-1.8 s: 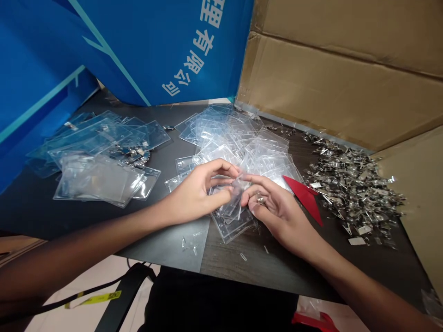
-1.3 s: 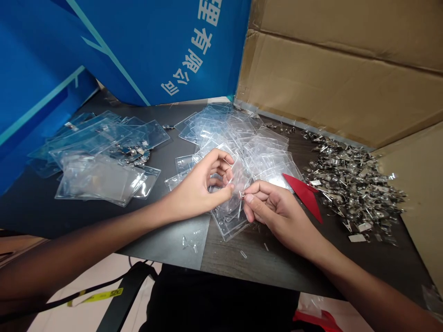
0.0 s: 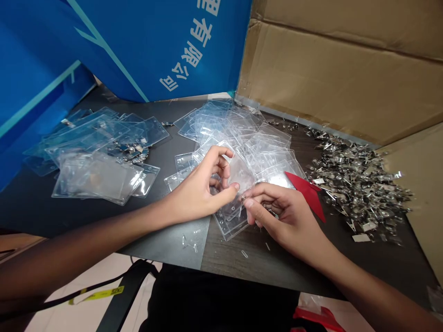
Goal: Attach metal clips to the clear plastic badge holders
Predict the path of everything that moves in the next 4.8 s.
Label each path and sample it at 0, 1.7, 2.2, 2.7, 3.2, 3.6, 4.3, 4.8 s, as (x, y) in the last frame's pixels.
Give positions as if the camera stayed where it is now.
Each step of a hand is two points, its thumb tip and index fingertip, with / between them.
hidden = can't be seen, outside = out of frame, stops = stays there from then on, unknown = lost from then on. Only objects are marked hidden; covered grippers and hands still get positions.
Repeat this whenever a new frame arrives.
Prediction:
small metal badge clip: (245, 198) (257, 202) (254, 199) hidden hidden hidden hidden hidden
clear plastic badge holder: hidden hidden hidden hidden hidden (231, 183) (240, 160) (233, 177)
left hand: (238, 190)/(236, 161) (246, 204)/(247, 166) (244, 197)/(239, 149) unknown
right hand: (239, 205)/(242, 208) (245, 202)/(238, 205) (247, 195)/(237, 189) (337, 178)/(326, 174) (345, 167)/(342, 168) (376, 146)/(380, 148) (246, 197)/(246, 189) (247, 190)/(240, 197)

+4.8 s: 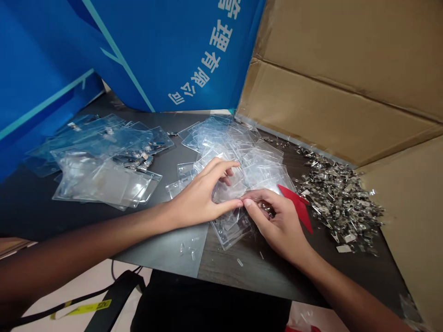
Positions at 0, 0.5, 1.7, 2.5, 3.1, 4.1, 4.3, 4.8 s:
clear plastic badge holder: (232, 187) (239, 204) (230, 193) (232, 193) (232, 194) (229, 193) (230, 192) (227, 190)
small metal badge clip: (267, 208) (280, 200) (253, 206) (246, 207) (246, 206) (246, 212) stops
left hand: (241, 200)/(244, 168) (234, 191)/(237, 199) (227, 199)/(234, 181) (238, 197)/(232, 172) (238, 200)/(233, 174) (238, 210)/(236, 186) (238, 205)/(233, 183) (235, 206)/(236, 183)
right hand: (245, 200)/(239, 206) (255, 192)/(254, 190) (240, 210)/(236, 202) (243, 202)/(245, 208) (241, 203)/(244, 211) (237, 221)/(231, 214) (235, 226)/(230, 213) (236, 216)/(231, 213)

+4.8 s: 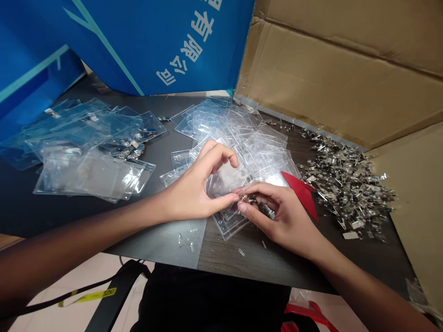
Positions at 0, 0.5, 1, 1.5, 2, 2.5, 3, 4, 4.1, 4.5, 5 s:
clear plastic badge holder: (226, 179) (226, 182) (225, 169) (105, 103) hidden hidden hidden hidden hidden hidden hidden
small metal badge clip: (249, 200) (251, 199) (248, 185) hidden hidden hidden hidden hidden hidden hidden hidden
clear plastic badge holder: hidden hidden hidden hidden (225, 175) (225, 175) (225, 172) (233, 180) (230, 182) (232, 184) (228, 186)
small metal badge clip: hidden hidden hidden hidden hidden hidden (317, 157) (272, 186) (268, 191) (265, 204) (255, 189)
left hand: (234, 195)/(235, 170) (238, 195)/(240, 178) (236, 185)/(236, 140) (130, 100)/(102, 76) (138, 101)/(118, 96) (221, 193)/(233, 169) (227, 168)/(222, 172) (237, 174)/(233, 153) (244, 194)/(243, 162) (241, 195)/(247, 168) (225, 188)/(239, 155)
right hand: (236, 206)/(230, 202) (244, 198)/(236, 205) (252, 190)/(241, 175) (315, 171)/(308, 166) (317, 167)/(310, 169) (304, 165)/(305, 171) (315, 157)/(318, 163) (249, 184)/(257, 199) (246, 189)/(249, 206) (241, 198)/(233, 204) (249, 191)/(234, 182)

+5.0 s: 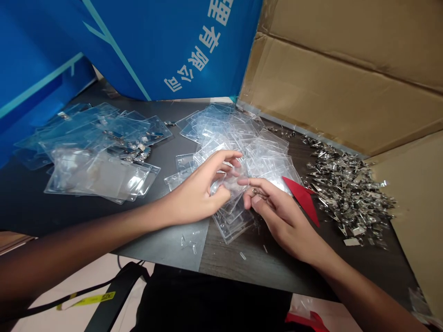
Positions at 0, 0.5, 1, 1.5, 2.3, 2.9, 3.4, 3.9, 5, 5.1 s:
clear plastic badge holder: (232, 189) (235, 183) (235, 183) (234, 183) (233, 178) (231, 178) (207, 139) hidden (114, 136) (114, 136)
small metal badge clip: (258, 193) (252, 188) (249, 193) (246, 196) (256, 207) (252, 196) hidden hidden hidden hidden
clear plastic badge holder: hidden hidden hidden hidden hidden hidden hidden (222, 180) (227, 181) (228, 187)
left hand: (228, 192)/(243, 159) (239, 191)/(241, 160) (242, 193)/(241, 161) (243, 195)/(243, 163) (246, 200)/(240, 158) (248, 202)/(243, 157) (222, 153)/(206, 106) (145, 120)/(117, 97) (228, 172)/(240, 163) (229, 173)/(239, 167)
right hand: (252, 195)/(237, 186) (247, 195)/(242, 212) (248, 199)/(243, 214) (242, 198)/(248, 218) (240, 216)/(240, 216) (244, 203)/(239, 213) (293, 171)/(283, 170) (318, 175)/(308, 172) (280, 173)/(273, 183) (265, 185)/(258, 193)

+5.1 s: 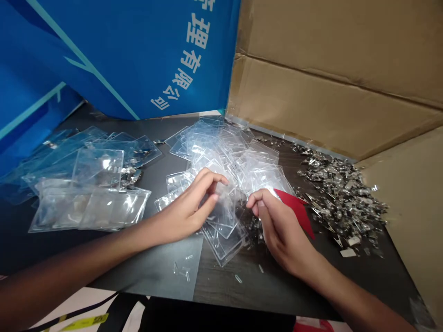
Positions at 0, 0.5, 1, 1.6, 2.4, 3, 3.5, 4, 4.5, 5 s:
clear plastic badge holder: (223, 201) (221, 215) (222, 238) (218, 243) (224, 227) (224, 226) (224, 217) (221, 219) stops
small metal badge clip: (265, 204) (252, 204) (254, 204) (257, 203) (254, 225) (254, 225) (245, 219) (244, 218) (243, 222) (243, 226)
left hand: (219, 194)/(228, 187) (216, 212)/(208, 206) (212, 232)/(235, 221) (230, 243)/(250, 221) (231, 221)/(225, 207) (230, 217)/(226, 208) (234, 221)/(226, 206) (236, 224)/(232, 216) (233, 220)/(236, 220) (233, 223)/(235, 226)
right hand: (255, 205)/(249, 213) (251, 204)/(240, 199) (251, 199)/(250, 193) (257, 197)/(257, 195) (236, 228)/(248, 233) (238, 224)/(248, 234) (236, 227)/(230, 220) (240, 225)/(233, 212) (242, 227)/(236, 221) (239, 231)/(236, 227)

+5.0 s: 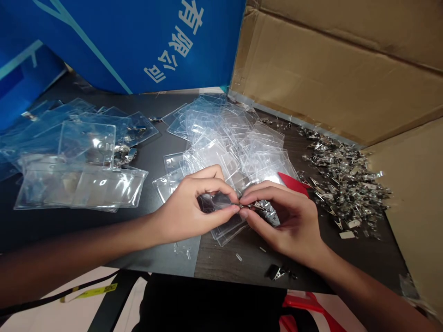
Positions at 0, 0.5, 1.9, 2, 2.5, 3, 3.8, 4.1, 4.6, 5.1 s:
clear plastic badge holder: (220, 205) (220, 206) (89, 121) (80, 118) hidden hidden hidden hidden hidden hidden
small metal badge clip: (282, 272) (282, 272) hidden hidden hidden hidden hidden hidden hidden (261, 191)
clear plastic badge holder: hidden hidden (217, 188) (217, 188) (217, 188) (228, 184) (233, 187) (229, 201) (239, 196) (230, 196)
left hand: (236, 204)/(238, 206) (240, 209)/(242, 209) (101, 109)/(66, 92) (86, 109)/(53, 93) (164, 116)/(162, 107) (219, 177)/(218, 180) (231, 195)/(245, 171) (222, 181)/(226, 191) (218, 203)/(250, 187) (226, 189)/(223, 178)
right hand: (242, 211)/(240, 206) (247, 214)/(247, 216) (262, 199)/(240, 198) (252, 196)/(236, 189) (227, 208)/(235, 181) (234, 197)/(240, 180) (244, 202)/(240, 212) (260, 182)/(255, 186) (252, 187)/(249, 199) (252, 203)/(244, 187)

